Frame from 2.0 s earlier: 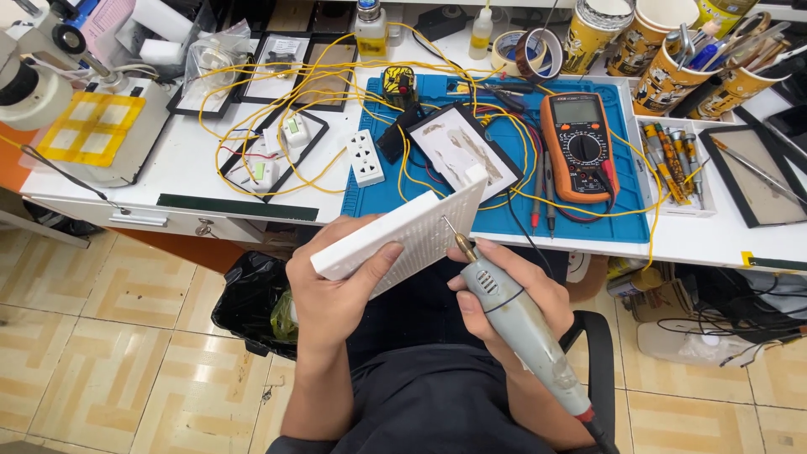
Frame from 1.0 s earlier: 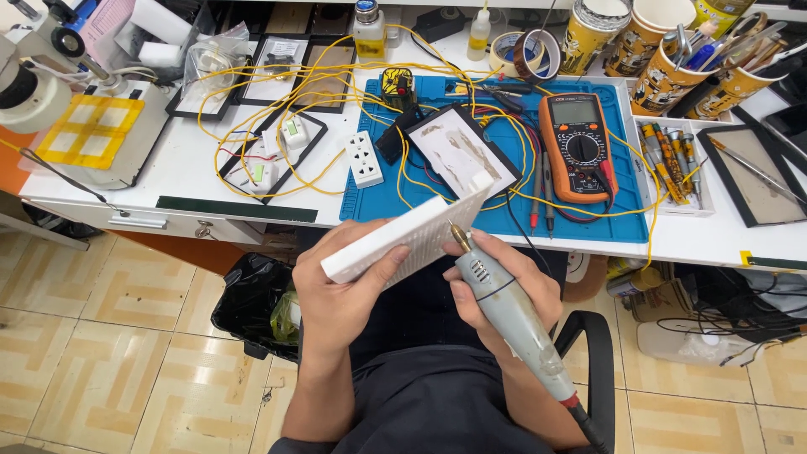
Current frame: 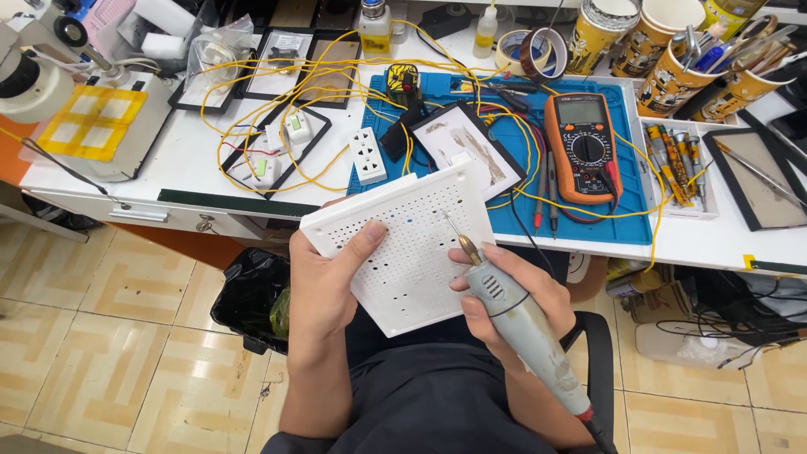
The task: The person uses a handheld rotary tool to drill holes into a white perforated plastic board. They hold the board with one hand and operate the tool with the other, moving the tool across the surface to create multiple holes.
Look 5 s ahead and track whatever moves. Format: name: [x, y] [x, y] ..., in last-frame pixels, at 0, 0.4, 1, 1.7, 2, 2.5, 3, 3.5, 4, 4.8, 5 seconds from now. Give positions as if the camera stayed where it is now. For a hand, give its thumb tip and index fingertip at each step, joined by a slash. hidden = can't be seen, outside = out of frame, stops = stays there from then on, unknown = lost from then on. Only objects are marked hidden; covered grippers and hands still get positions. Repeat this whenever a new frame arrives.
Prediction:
white perforated plastic board: [402, 248] [403, 248] [404, 234] [413, 238] [410, 232] [400, 245] [400, 248] [401, 242] [400, 236] [400, 235] [410, 238]
left hand: [381, 218]/[373, 198] [383, 226]/[371, 201] [397, 248]/[387, 228] [408, 255]/[401, 231] [398, 238]/[385, 215] [371, 208]/[363, 190] [376, 218]/[368, 197] [380, 237]/[366, 212] [391, 249]/[376, 224] [392, 247]/[381, 225] [400, 252]/[390, 230]
right hand: [456, 294]/[482, 245] [457, 289]/[484, 244] [466, 286]/[489, 238] [459, 278]/[484, 233] [460, 272]/[485, 231] [468, 294]/[493, 248] [458, 287]/[483, 240] [467, 288]/[490, 240] [468, 284]/[491, 237] [463, 281]/[488, 234] [461, 273]/[487, 229]

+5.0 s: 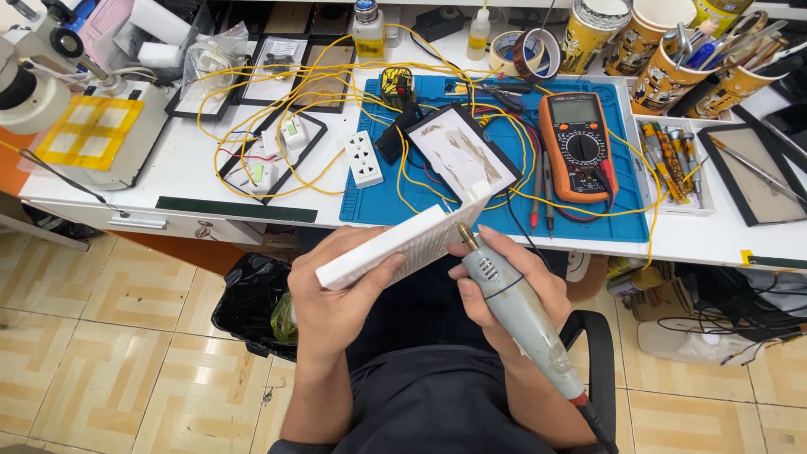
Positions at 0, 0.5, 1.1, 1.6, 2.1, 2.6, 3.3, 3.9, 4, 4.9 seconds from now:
white perforated plastic board: [406, 241] [377, 215] [395, 252] [395, 252] [393, 243] [391, 241] [391, 239] [400, 236] [400, 237] [392, 254]
gray handheld rotary tool: [521, 318] [538, 330] [528, 325] [531, 328] [529, 327] [528, 323] [524, 320] [520, 318] [520, 319] [530, 331]
left hand: [397, 255]/[386, 234] [367, 222]/[348, 202] [373, 228]/[363, 203] [373, 233]/[362, 208] [385, 255]/[371, 234] [384, 252]/[373, 233] [383, 251]/[374, 232] [387, 243]/[377, 224] [389, 245]/[375, 222] [366, 234]/[354, 208]
right hand: [457, 275]/[483, 230] [474, 290]/[496, 243] [462, 291]/[485, 245] [464, 291]/[489, 243] [466, 288]/[489, 238] [463, 283]/[487, 236] [461, 280]/[483, 231] [460, 274]/[485, 231] [463, 274]/[487, 232] [460, 296]/[487, 250]

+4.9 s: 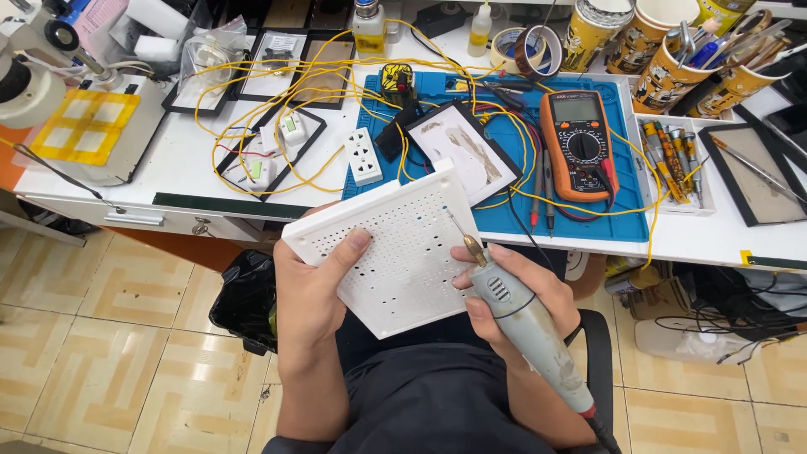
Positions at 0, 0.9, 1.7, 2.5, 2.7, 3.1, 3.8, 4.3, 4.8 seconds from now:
white perforated plastic board: [391, 251] [394, 246] [405, 249] [401, 243] [421, 249] [453, 195] [465, 164] [461, 167] [456, 163]
gray handheld rotary tool: [530, 329] [540, 334] [531, 322] [555, 315] [557, 268] [538, 228] [537, 216] [551, 244] [483, 239]
left hand: [365, 230]/[353, 204] [384, 258]/[366, 232] [396, 264]/[385, 242] [377, 207]/[365, 193] [394, 201]/[392, 194] [431, 155]/[425, 148] [444, 189]/[424, 152] [441, 186]/[412, 144] [435, 189]/[398, 139]
right hand: [460, 293]/[487, 247] [475, 293]/[500, 244] [466, 279]/[493, 233] [498, 278]/[554, 226] [518, 222]/[554, 191] [503, 189]/[533, 165] [522, 178]/[553, 162] [512, 211]/[533, 172] [435, 203]/[454, 180]

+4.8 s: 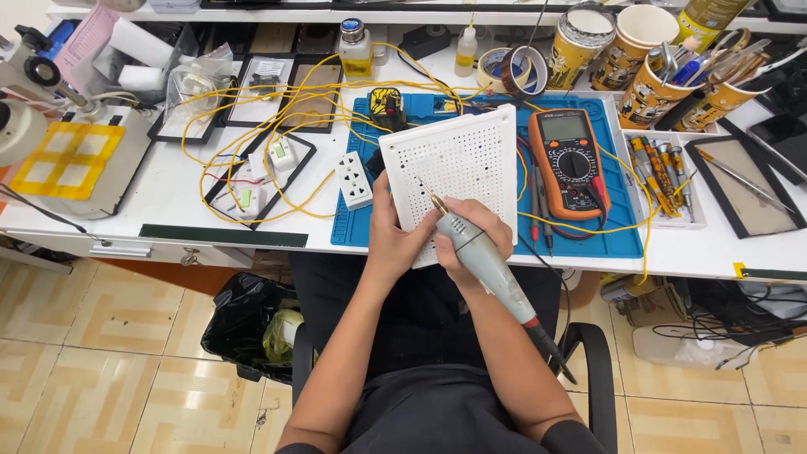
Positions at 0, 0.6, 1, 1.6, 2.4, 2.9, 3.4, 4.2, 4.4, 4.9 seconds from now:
gray handheld rotary tool: [484, 264] [466, 263] [463, 264] [434, 260] [441, 272] [458, 301] [458, 275] stops
left hand: [432, 210]/[393, 161] [434, 214]/[375, 153] [433, 218]/[372, 156] [431, 219]/[369, 158] stops
right hand: [434, 227]/[452, 203] [412, 228]/[436, 207] [411, 229]/[433, 206] [398, 218]/[405, 191] [403, 229]/[409, 197] [404, 250]/[419, 222] [409, 232]/[424, 208] stops

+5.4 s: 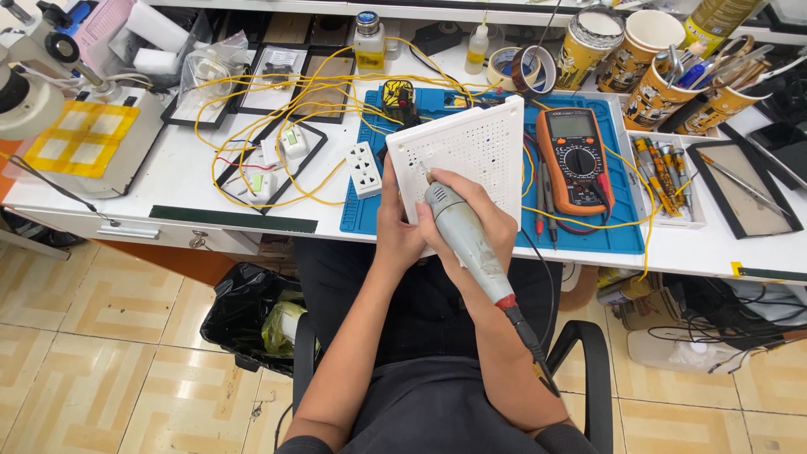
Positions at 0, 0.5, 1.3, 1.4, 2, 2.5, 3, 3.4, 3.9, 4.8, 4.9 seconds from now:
gray handheld rotary tool: [467, 238] [461, 215] [456, 205] [447, 210] [465, 237] [492, 239] [487, 238] [485, 236] [483, 236] [473, 232] [474, 231]
right hand: [421, 201]/[435, 174] [413, 195]/[424, 161] [412, 191]/[422, 158] [408, 192]/[419, 156] [421, 202]/[429, 172] [441, 197]/[457, 171] [437, 199]/[452, 173] [434, 198]/[449, 173] [432, 197]/[448, 172] [423, 195]/[437, 167] [423, 194]/[437, 166]

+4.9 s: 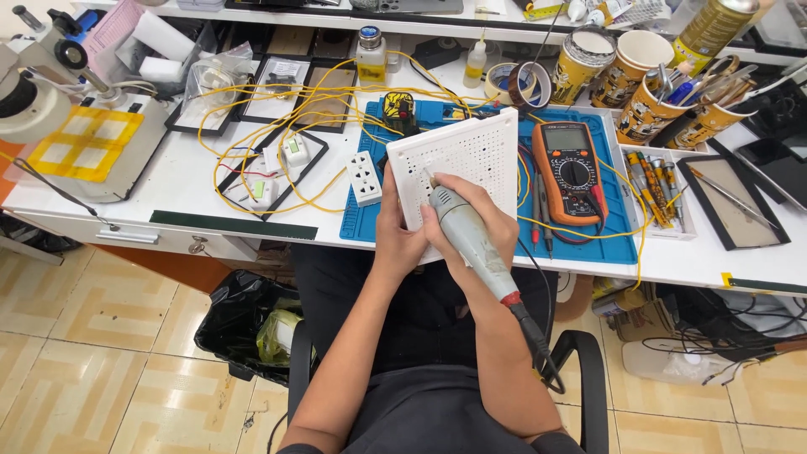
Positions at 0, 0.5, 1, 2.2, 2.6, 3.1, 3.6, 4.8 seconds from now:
gray handheld rotary tool: [473, 240] [473, 240] [471, 240] [506, 269] [494, 251] [490, 250] [481, 246] [478, 249]
right hand: [424, 204]/[438, 177] [425, 202]/[438, 177] [425, 202]/[437, 176] [447, 224]/[465, 198] [444, 210]/[459, 184] [438, 210]/[455, 185] [435, 207]/[449, 180] [434, 213]/[447, 183]

